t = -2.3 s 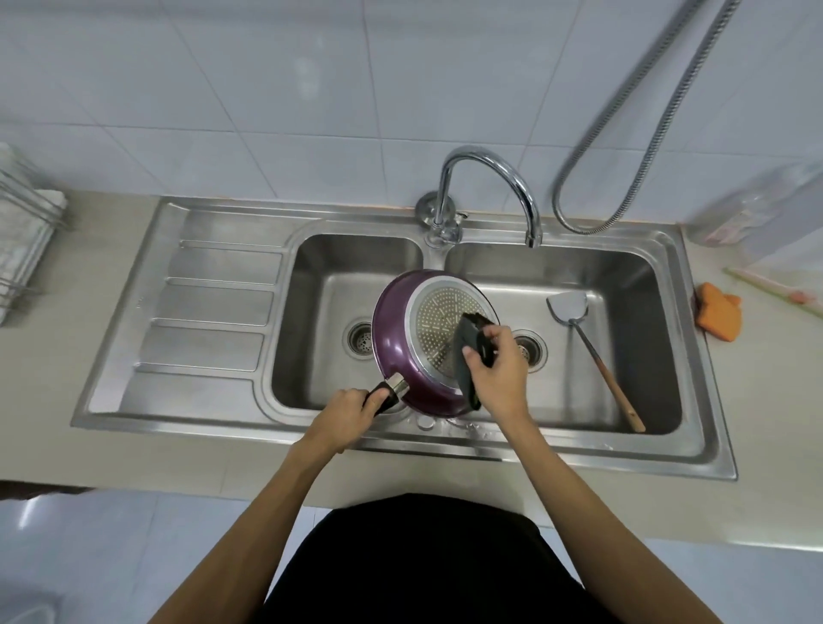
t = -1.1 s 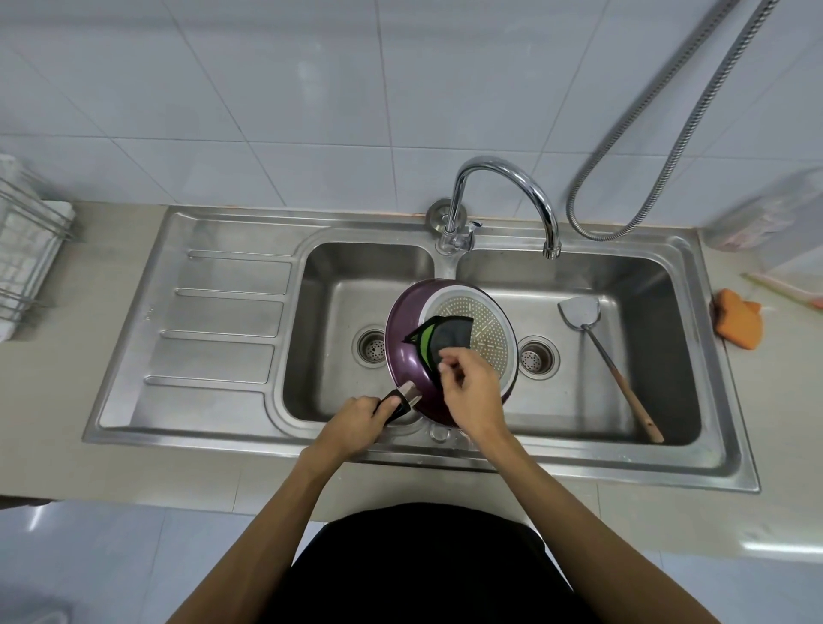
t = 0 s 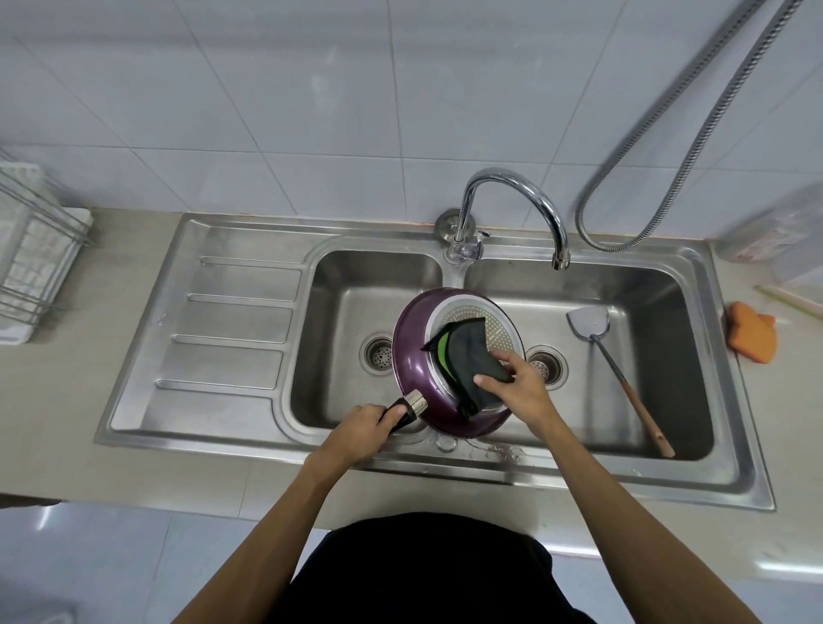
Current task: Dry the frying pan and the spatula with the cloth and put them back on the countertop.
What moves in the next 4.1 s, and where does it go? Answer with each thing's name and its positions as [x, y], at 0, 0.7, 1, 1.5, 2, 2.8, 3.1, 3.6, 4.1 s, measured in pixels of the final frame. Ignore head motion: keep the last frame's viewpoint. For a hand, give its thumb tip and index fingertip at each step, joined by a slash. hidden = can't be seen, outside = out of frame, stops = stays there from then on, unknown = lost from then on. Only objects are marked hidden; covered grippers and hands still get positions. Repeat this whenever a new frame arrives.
large purple frying pan: [457, 360] [457, 362] [456, 360] [457, 363] [457, 359] [456, 356] [455, 356] [455, 360] [460, 344]
dark grey and green cloth: [465, 362] [514, 329] [450, 356] [425, 335] [423, 346] [467, 305] [505, 335] [485, 398] [468, 389]
left hand: [402, 404]/[385, 435] [402, 406]/[384, 437] [404, 404]/[385, 436] [402, 408]/[382, 432] [401, 401]/[382, 413] [396, 403]/[372, 426] [395, 402]/[372, 429] [397, 405]/[371, 434] [405, 401]/[385, 440]
right hand: [476, 379]/[488, 357] [488, 346]/[495, 317] [431, 381]/[439, 349] [397, 356]/[393, 332] [405, 388]/[395, 379] [471, 292]/[474, 290] [511, 328]/[514, 319] [463, 401]/[491, 386] [430, 381]/[443, 352]

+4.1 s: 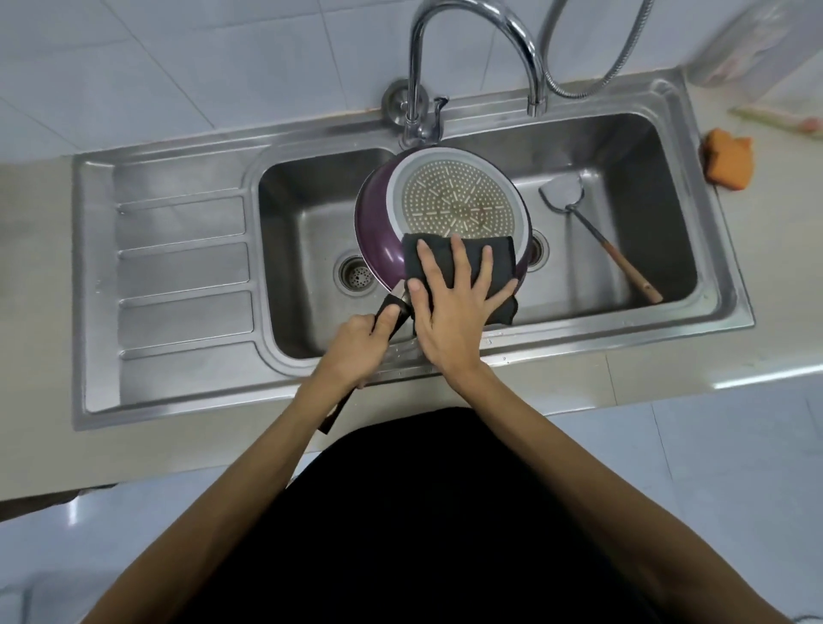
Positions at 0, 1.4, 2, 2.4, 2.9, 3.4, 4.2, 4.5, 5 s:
large purple frying pan: [442, 228] [541, 260] [646, 265] [696, 239] [639, 254] [606, 321] [587, 322] stops
dark grey and green cloth: [460, 274] [618, 205] [668, 163] [632, 209] [729, 223] [672, 355] [656, 367] [650, 364] [642, 377]
left hand: [396, 302]/[385, 347] [440, 331]/[416, 365] [529, 318]/[480, 328] [586, 297]/[513, 300] [534, 307]/[477, 295] [502, 352]/[475, 336] [504, 389]/[487, 361] [515, 396]/[496, 393] [518, 405]/[497, 416]
right hand: [419, 275]/[425, 242] [628, 178]/[617, 150] [604, 202]/[587, 170] [581, 274]/[565, 253] [717, 164]/[730, 195] [663, 316]/[669, 337] [642, 416]/[622, 377] [629, 407]/[613, 383] [606, 424]/[573, 386]

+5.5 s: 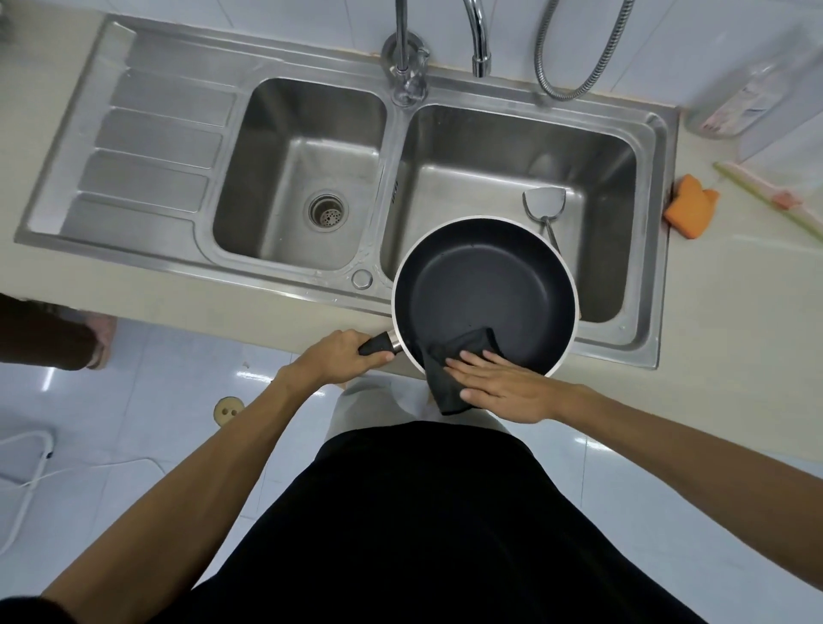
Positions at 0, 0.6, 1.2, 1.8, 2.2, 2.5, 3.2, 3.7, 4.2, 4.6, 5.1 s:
large purple frying pan: [485, 304] [483, 307] [481, 307] [477, 294] [476, 293] [476, 295] [477, 297] [475, 297] [473, 293] stops
dark grey and green cloth: [459, 365] [456, 344] [439, 313] [493, 258] [432, 296] [497, 346] [434, 287] [449, 309] [477, 241] [536, 306] [492, 356]
right hand: [462, 390]/[447, 363] [474, 372]/[446, 348] [418, 342]/[407, 313] [464, 266]/[485, 242] [413, 321]/[400, 294] [473, 368]/[457, 348] [414, 333]/[405, 294] [436, 356]/[411, 327] [460, 273]/[459, 246] [527, 325]/[538, 308] [494, 380]/[476, 363]

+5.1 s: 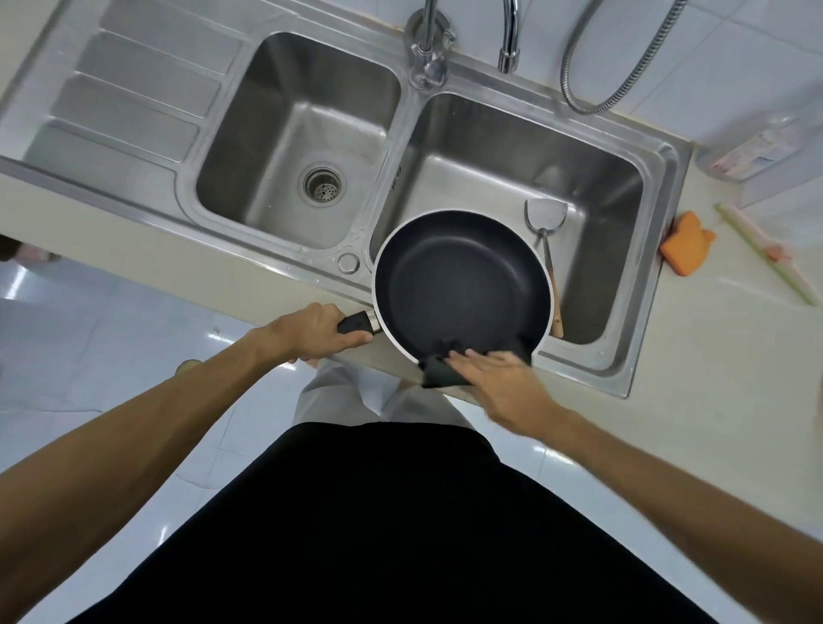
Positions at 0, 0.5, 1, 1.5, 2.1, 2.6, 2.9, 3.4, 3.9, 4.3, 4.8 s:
large purple frying pan: [463, 292] [464, 300] [463, 293] [463, 299] [462, 297] [462, 298] [463, 299] [463, 297] [462, 299] [451, 259] [456, 267]
dark grey and green cloth: [469, 364] [422, 355] [401, 252] [392, 330] [447, 242] [429, 295] [434, 260] [469, 332] [482, 367] [561, 350] [540, 375]
right hand: [468, 389]/[453, 368] [410, 367]/[404, 335] [377, 242]/[414, 233] [390, 338]/[389, 306] [416, 238]/[454, 233] [402, 325]/[393, 290] [412, 283]/[410, 254] [440, 353]/[443, 328] [475, 386]/[454, 356] [560, 376]/[558, 348] [531, 425]/[529, 392]

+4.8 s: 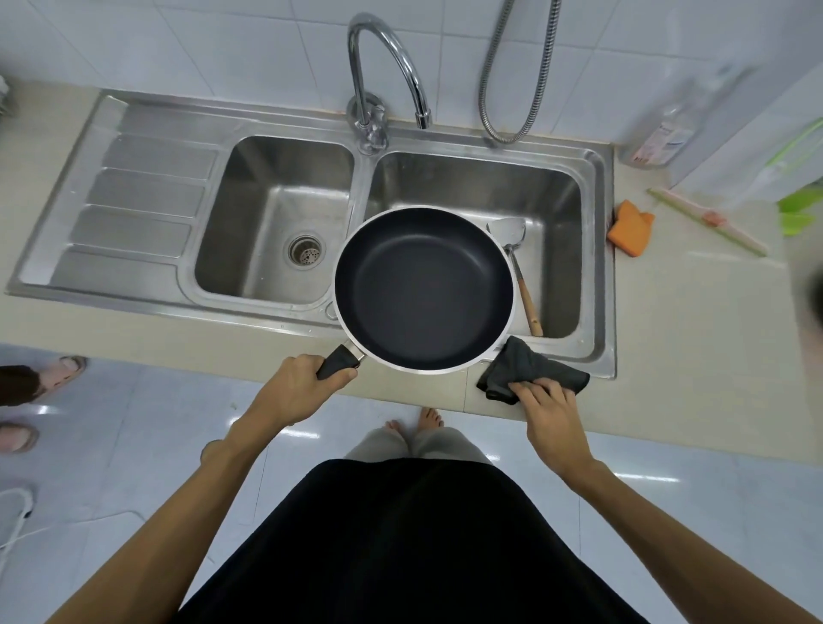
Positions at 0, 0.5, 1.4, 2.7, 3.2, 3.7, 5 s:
large purple frying pan: [423, 289] [487, 271] [665, 232] [727, 317] stops
dark grey and green cloth: [527, 372] [538, 383] [538, 383] [538, 383] [558, 387] [538, 390] [572, 271]
left hand: [352, 369]/[319, 390] [393, 352]/[387, 381] [654, 389]/[638, 373] [609, 419]/[597, 368] [523, 371]/[510, 338] [531, 359]/[521, 349] [547, 263]/[560, 257]
right hand: [532, 421]/[521, 390] [467, 385]/[467, 381] [685, 395]/[643, 414] [759, 453]/[745, 481] [581, 382]/[584, 362] [540, 367]/[560, 361] [554, 300]/[565, 248]

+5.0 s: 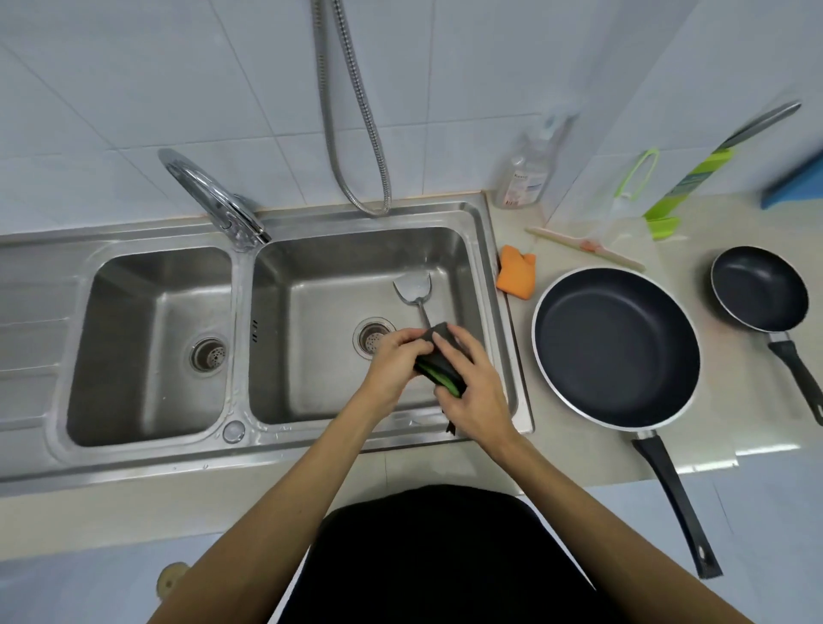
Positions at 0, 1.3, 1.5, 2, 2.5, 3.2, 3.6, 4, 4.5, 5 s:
dark grey and green cloth: [444, 362] [491, 272] [477, 173] [458, 36] outside [379, 160] [393, 153] [422, 73] [412, 67] outside
metal spatula with wooden handle: [422, 309] [398, 296] [413, 261] [414, 205] [424, 167] [431, 107] [446, 101] [428, 152] [410, 174] [413, 169]
left hand: [426, 348]/[438, 338] [378, 332]/[382, 335] [380, 305]/[385, 311] [374, 263]/[380, 277] [369, 228]/[376, 242] [361, 187]/[377, 208] [378, 212]/[363, 204] [380, 227]/[362, 211] [368, 211]/[382, 209] [375, 205]/[386, 209]
right hand: [440, 387]/[437, 333] [491, 269]/[484, 241] [488, 184]/[480, 145] [477, 63]/[459, 14] outside [396, 189]/[364, 127] [406, 181]/[381, 117] [434, 100]/[419, 45] [424, 87]/[404, 40] outside

